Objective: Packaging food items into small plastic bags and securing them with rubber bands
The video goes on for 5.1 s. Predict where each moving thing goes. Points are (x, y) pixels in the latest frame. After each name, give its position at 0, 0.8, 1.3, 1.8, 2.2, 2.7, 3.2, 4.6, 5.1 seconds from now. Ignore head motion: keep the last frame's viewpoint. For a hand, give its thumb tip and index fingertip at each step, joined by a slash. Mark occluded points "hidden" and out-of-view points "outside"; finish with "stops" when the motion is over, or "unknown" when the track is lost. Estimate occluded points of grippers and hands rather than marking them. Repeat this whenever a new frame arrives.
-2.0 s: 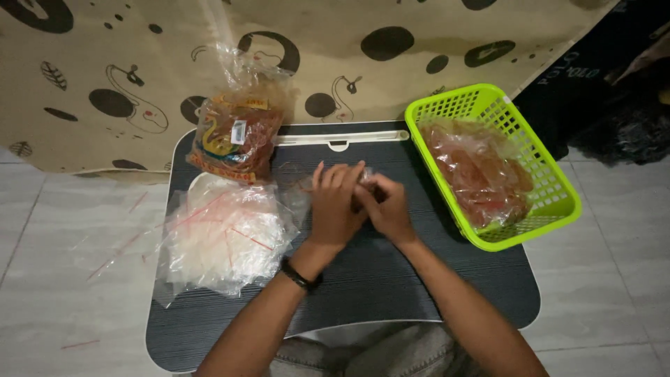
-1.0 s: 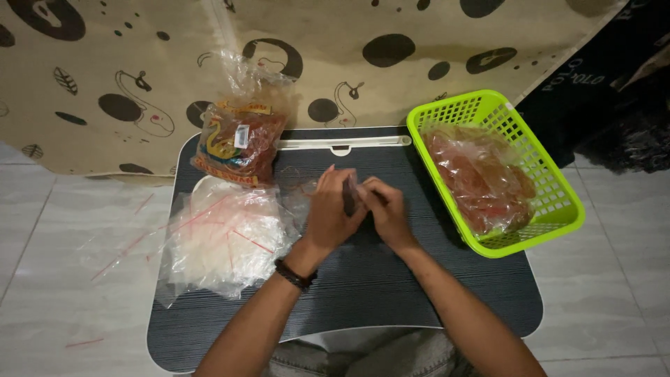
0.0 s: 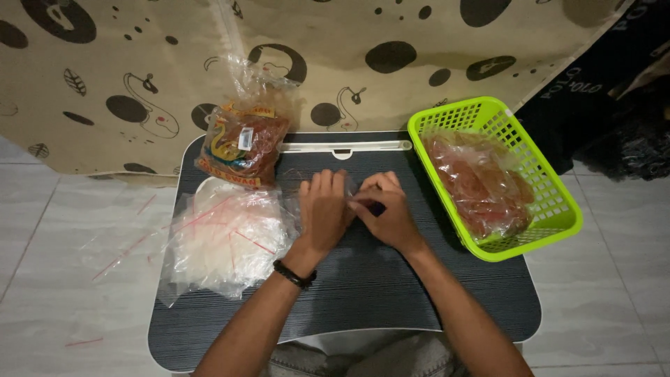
left hand: (351, 201)/(342, 177) (350, 198)/(342, 185) (353, 207)/(353, 168) (352, 199)/(348, 184) (362, 197)/(343, 174) (360, 196)/(349, 181) (364, 201)/(356, 183) (365, 195)/(355, 187) (360, 197)/(352, 185)
right hand: (349, 204)/(351, 200) (347, 204)/(345, 198) (345, 210)/(344, 203) (341, 212)/(338, 207) (361, 141)/(359, 130) (257, 87)/(254, 94) (263, 113)/(258, 114) (246, 128)/(242, 123) (260, 88)/(252, 86)

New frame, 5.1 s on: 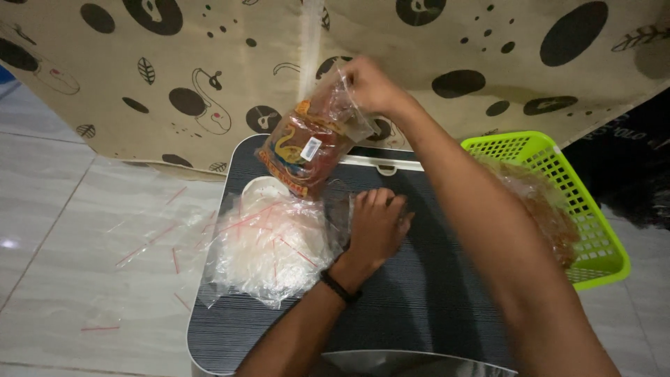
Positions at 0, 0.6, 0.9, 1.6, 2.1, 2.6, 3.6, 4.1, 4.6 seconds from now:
small clear plastic bag: (396, 213) (402, 213) (398, 214) (412, 225) (398, 227) (415, 237) (379, 209) (377, 206) (386, 211)
large clump of orange-red rubber bands: (333, 107) (341, 102) (346, 88) (394, 84) (355, 188) (357, 197) (357, 191) stops
left hand: (410, 215)/(404, 202) (412, 213)/(406, 200) (412, 214)/(406, 198) (432, 236)/(430, 220) (436, 261)/(429, 246) (434, 248)/(427, 220) (395, 202)/(381, 185) (401, 202)/(378, 182) (408, 209)/(391, 184)
right hand: (331, 97)/(324, 94) (341, 83)/(331, 78) (357, 80)/(342, 71) (416, 78)/(406, 58) (370, 184)/(358, 174) (384, 187)/(376, 174) (399, 216)/(397, 204) (426, 210)/(426, 207) (434, 280)/(433, 275)

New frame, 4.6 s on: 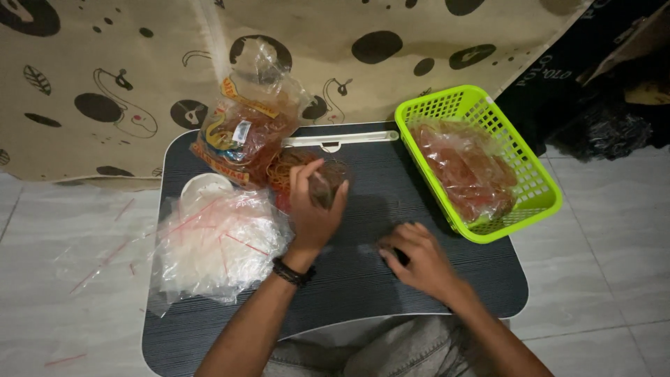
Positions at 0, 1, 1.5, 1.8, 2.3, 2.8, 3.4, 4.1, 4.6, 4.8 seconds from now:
left hand: (343, 184)/(323, 162) (346, 184)/(312, 157) (338, 180)/(321, 161) (344, 180)/(328, 161) (346, 184)/(329, 163) (328, 191)/(321, 166) (334, 182)/(320, 161) (331, 181)/(320, 162) (330, 176)/(318, 157) (335, 178)/(322, 158)
right hand: (382, 248)/(380, 243) (385, 223)/(377, 219) (354, 182)/(350, 168) (348, 184)/(347, 172) (351, 182)/(349, 166) (352, 180)/(348, 166) (350, 182)/(353, 181) (367, 176)/(366, 177) (370, 186)/(370, 185) (385, 225)/(383, 221)

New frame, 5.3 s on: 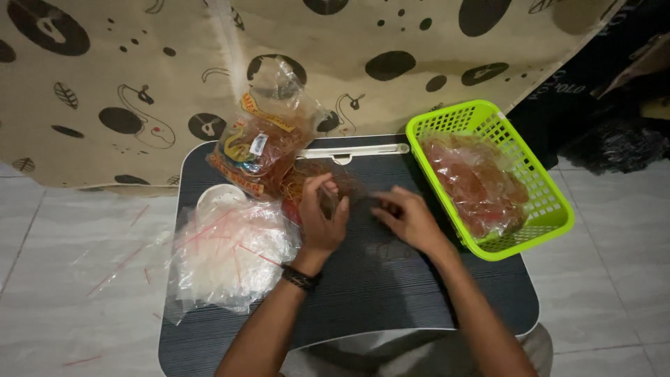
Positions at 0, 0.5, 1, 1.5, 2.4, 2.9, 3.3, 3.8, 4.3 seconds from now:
right hand: (375, 211)/(372, 198) (357, 192)/(356, 190) (397, 261)/(393, 254) (353, 219)/(352, 213) (403, 266)/(403, 264) (361, 212)/(358, 203) (374, 211)/(373, 211) (388, 260)/(387, 257) (352, 203)/(351, 200)

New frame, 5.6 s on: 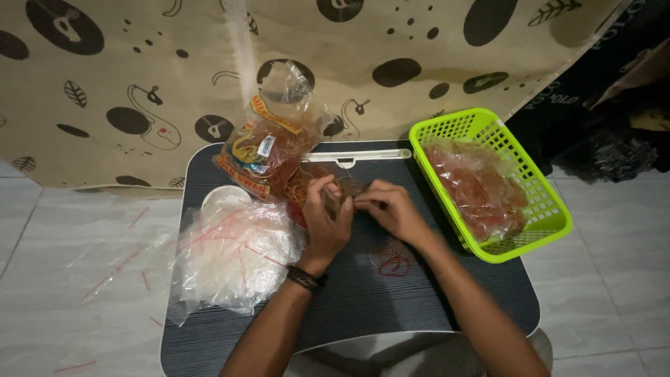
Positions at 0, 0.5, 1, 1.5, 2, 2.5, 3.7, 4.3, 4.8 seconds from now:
right hand: (358, 205)/(352, 202) (402, 223)/(397, 219) (391, 231)/(391, 220) (398, 236)/(389, 233) (406, 253)/(405, 247) (362, 193)/(358, 190) (404, 223)/(403, 222) (372, 200)/(372, 184) (360, 184)/(359, 182)

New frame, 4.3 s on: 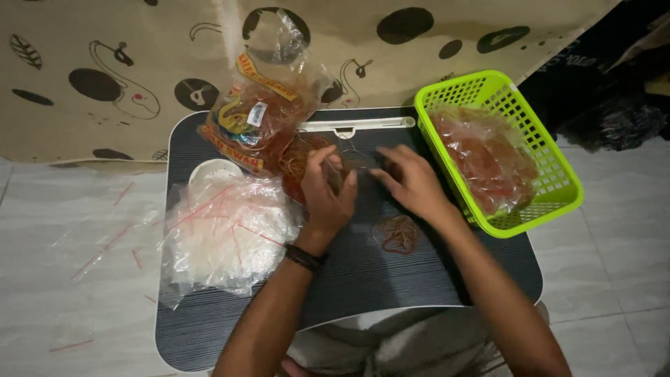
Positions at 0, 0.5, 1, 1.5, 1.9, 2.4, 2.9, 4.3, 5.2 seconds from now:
small clear plastic bag: (334, 176) (333, 177) (352, 178) (367, 184) (375, 184) (371, 187) (358, 180) (380, 192) (356, 182)
left hand: (352, 171)/(333, 148) (351, 171)/(332, 147) (374, 171)/(354, 144) (376, 181)/(369, 166) (378, 179)/(379, 165) (385, 183)/(376, 164) (380, 171)/(367, 158) (387, 192)/(388, 171) (380, 175)/(361, 160)
right hand: (375, 173)/(375, 156) (362, 157)/(361, 154) (389, 173)/(388, 171) (388, 191)/(376, 186) (385, 217)/(374, 200) (388, 211)/(375, 191) (386, 241)/(378, 224) (372, 228)/(378, 206) (388, 227)/(392, 212)

